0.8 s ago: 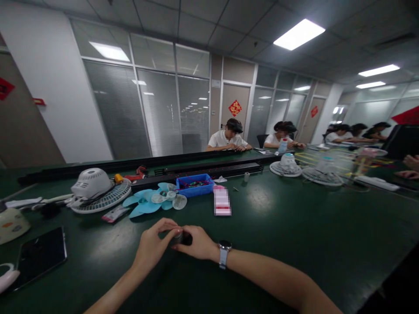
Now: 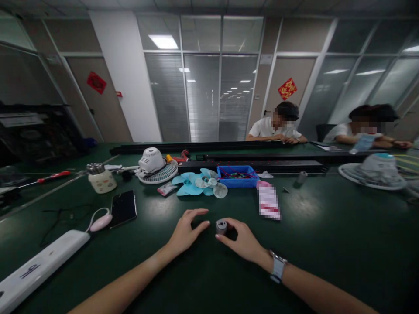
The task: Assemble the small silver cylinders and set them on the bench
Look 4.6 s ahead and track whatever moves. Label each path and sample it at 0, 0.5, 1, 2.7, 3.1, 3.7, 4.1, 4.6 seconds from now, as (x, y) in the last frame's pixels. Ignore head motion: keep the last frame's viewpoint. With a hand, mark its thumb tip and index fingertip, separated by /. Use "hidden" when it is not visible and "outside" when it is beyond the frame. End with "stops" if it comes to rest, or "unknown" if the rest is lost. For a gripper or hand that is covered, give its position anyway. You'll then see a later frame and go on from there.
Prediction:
small silver cylinder: (221, 228) (218, 225) (216, 224) (259, 197) stops
tiny dark metal pin: (215, 234) (207, 228) (207, 228) hidden (198, 216) (209, 215) (300, 201) (295, 200)
left hand: (163, 220)/(164, 210) (91, 200)/(82, 198) (95, 194)/(87, 183) (167, 236)/(173, 226) (163, 226)/(165, 221) (163, 228)/(166, 223) (167, 232)/(170, 226) (168, 234)/(172, 227)

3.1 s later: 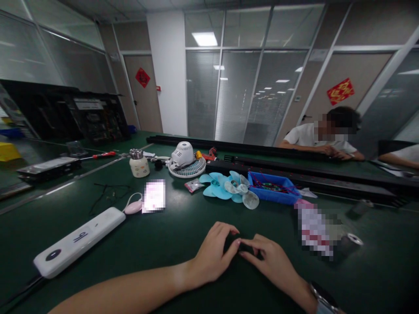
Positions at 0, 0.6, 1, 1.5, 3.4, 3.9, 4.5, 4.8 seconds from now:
small silver cylinder: (349, 244) (349, 244) (349, 244) (349, 244) hidden hidden (269, 245) (276, 254)
tiny dark metal pin: (240, 242) (256, 245) (416, 267) (403, 262) hidden hidden hidden hidden
left hand: (194, 242)/(197, 235) (195, 243)/(197, 238) (198, 249)/(202, 243) (199, 252)/(203, 245) unknown
right hand: (199, 253)/(194, 242) (220, 246)/(214, 242) (342, 255)/(335, 250) (319, 240)/(312, 236) unknown

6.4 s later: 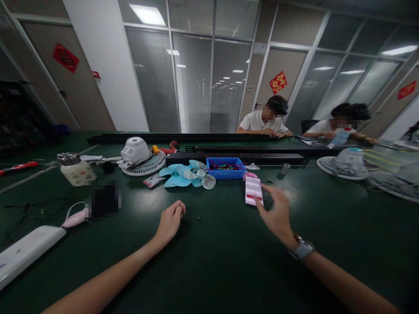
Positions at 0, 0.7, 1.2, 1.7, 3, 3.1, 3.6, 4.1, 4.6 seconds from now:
small silver cylinder: (260, 191) (279, 198) (279, 198) (284, 200) (215, 227) (215, 229) (215, 228) (284, 200) (286, 201)
tiny dark metal pin: (199, 218) (265, 183) (279, 190) hidden hidden hidden (197, 229) stops
left hand: (138, 208)/(141, 215) (139, 214)/(141, 223) (141, 215)/(143, 223) (141, 215)/(144, 224) (170, 222)/(172, 216) (172, 221)/(173, 217) (152, 229)/(154, 226) (153, 230)/(155, 225) (138, 214)/(143, 211)
right hand: (210, 199)/(213, 188) (216, 185)/(215, 184) (234, 184)/(233, 185) (233, 186)/(232, 188) (166, 233)/(168, 209) (165, 233)/(167, 209) (165, 233)/(165, 216) (234, 195)/(238, 191) (162, 233)/(159, 217)

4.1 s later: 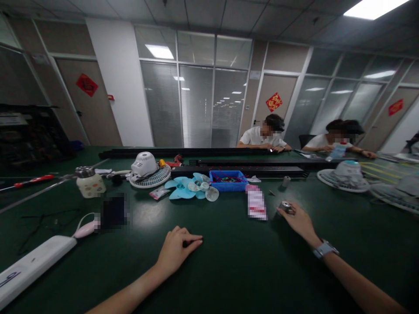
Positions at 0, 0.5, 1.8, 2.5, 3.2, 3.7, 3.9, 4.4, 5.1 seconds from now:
small silver cylinder: (284, 209) (284, 209) (284, 209) (288, 212) (215, 242) (223, 248) (223, 249) (220, 251) (300, 211)
tiny dark metal pin: (202, 239) (202, 238) (288, 202) hidden hidden hidden hidden (206, 242) (203, 241)
left hand: (158, 239)/(160, 235) (144, 222)/(148, 220) (148, 227)/(149, 224) (149, 228)/(150, 225) (166, 250)/(171, 233) (173, 239)/(177, 236) (171, 236)/(172, 237) (158, 236)/(151, 235) (150, 222)/(150, 222)
right hand: (237, 206)/(241, 202) (167, 241)/(164, 226) (245, 201)/(243, 200) (240, 205)/(245, 202) (169, 250)/(165, 225) (169, 253)/(167, 219) (169, 254)/(167, 219) (167, 255)/(162, 234) (244, 203)/(248, 195)

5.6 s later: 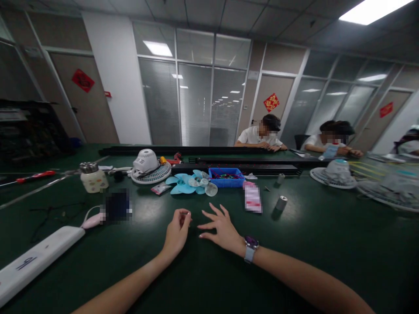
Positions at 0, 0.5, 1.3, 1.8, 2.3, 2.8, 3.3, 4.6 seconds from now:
small silver cylinder: (281, 204) (281, 204) (279, 201) (209, 230) (209, 231) (246, 207) (276, 201) (275, 202)
tiny dark metal pin: (198, 232) (270, 186) hidden hidden (205, 217) (202, 237) (201, 235) (276, 194)
left hand: (146, 213)/(145, 214) (148, 214)/(148, 214) (149, 215)/(148, 215) (163, 229)/(168, 221) (163, 219)/(164, 219) (161, 234)/(162, 230) (148, 219)/(151, 220) (150, 220)/(153, 223)
right hand: (156, 239)/(154, 228) (230, 188)/(230, 190) (236, 200)/(238, 194) (167, 241)/(165, 212) (164, 245)/(164, 214) (203, 207)/(207, 189) (230, 199)/(238, 186) (236, 194)/(233, 192)

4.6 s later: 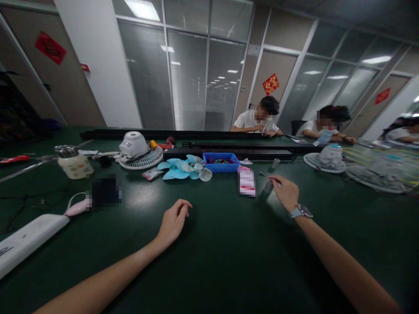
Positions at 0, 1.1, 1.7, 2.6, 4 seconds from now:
small silver cylinder: (268, 186) (214, 209) (202, 220) (223, 201) (269, 189)
tiny dark metal pin: (270, 178) hidden hidden (196, 218) (207, 203)
left hand: (143, 205)/(147, 208) (155, 214)/(157, 206) (163, 215)/(165, 214) (154, 215)/(155, 213) (142, 201)/(145, 202)
right hand: (230, 178)/(228, 177) (171, 214)/(168, 195) (156, 231)/(154, 204) (184, 202)/(184, 184) (176, 202)/(166, 200)

